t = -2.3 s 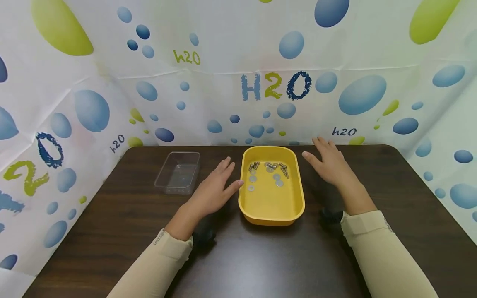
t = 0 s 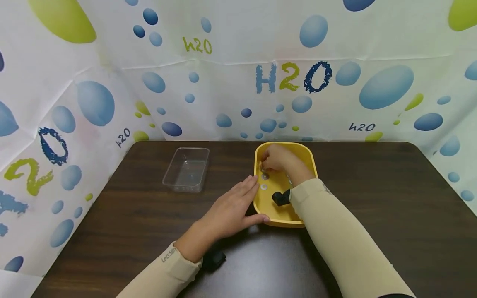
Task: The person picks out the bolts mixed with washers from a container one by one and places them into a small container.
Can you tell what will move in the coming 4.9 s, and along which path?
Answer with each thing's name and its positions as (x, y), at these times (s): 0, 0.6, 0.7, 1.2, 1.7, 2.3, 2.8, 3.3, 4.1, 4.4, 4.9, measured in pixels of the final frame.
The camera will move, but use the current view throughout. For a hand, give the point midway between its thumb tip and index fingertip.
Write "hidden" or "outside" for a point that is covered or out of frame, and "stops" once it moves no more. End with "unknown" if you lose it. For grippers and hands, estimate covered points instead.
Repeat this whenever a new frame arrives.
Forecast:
right hand: (255, 167) (257, 169) (256, 170) (255, 170) (256, 169) (253, 164) (254, 163) (255, 164) (257, 161) (257, 158) (254, 156)

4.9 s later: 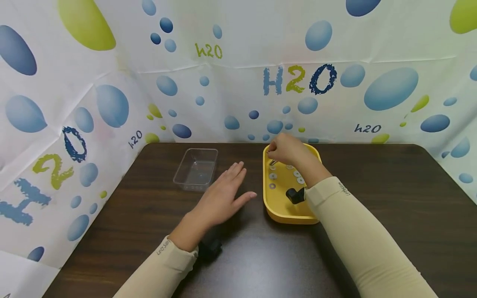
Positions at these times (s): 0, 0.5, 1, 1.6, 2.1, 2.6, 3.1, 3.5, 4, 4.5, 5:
small silver bolt: (269, 155) (261, 143) (238, 144) (209, 159) (205, 173) (205, 176) (201, 180) hidden hidden hidden hidden
left hand: (244, 182) (196, 171) (182, 171) (185, 171) (190, 175) stops
right hand: (262, 156) (255, 141) (232, 142) (203, 160) (198, 174) (199, 179) (193, 182) stops

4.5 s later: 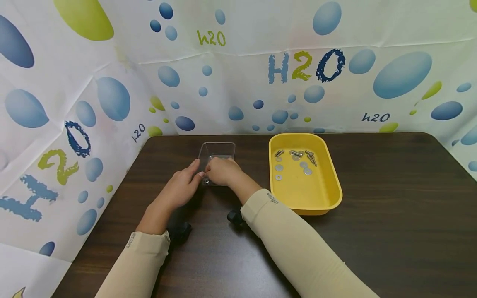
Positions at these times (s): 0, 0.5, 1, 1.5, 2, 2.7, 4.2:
right hand: (198, 174) (198, 174) (198, 174) (199, 174) (199, 175) (221, 145) (276, 150)

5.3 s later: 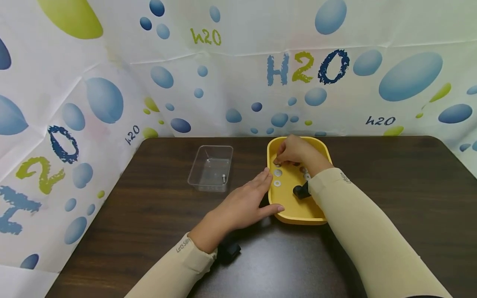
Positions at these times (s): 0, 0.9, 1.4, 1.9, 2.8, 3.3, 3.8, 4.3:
small silver bolt: (276, 162) (275, 162) (274, 160) (275, 159) (274, 160) (274, 158) (275, 155) (270, 146)
right hand: (272, 162) (270, 162) (270, 162) (271, 160) (270, 160) (269, 158) (269, 158) (265, 148)

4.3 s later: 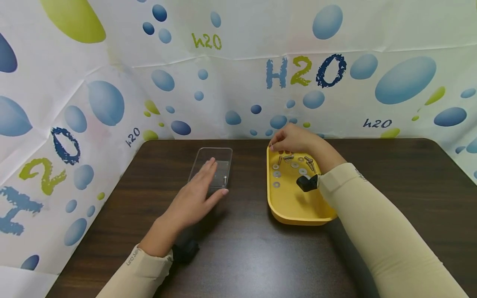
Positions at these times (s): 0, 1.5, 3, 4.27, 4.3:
small silver bolt: (269, 147) (210, 178) (212, 183) stops
left hand: (216, 177) (194, 171) unknown
right hand: (264, 149) (205, 180) (208, 184) stops

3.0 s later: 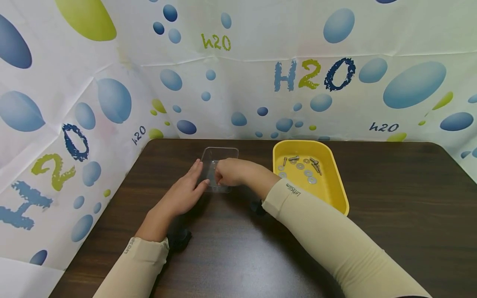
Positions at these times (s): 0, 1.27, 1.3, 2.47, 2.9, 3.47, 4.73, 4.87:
right hand: (213, 185) (213, 184) (213, 184) (259, 142) (278, 154) (281, 163) (276, 163) (276, 164)

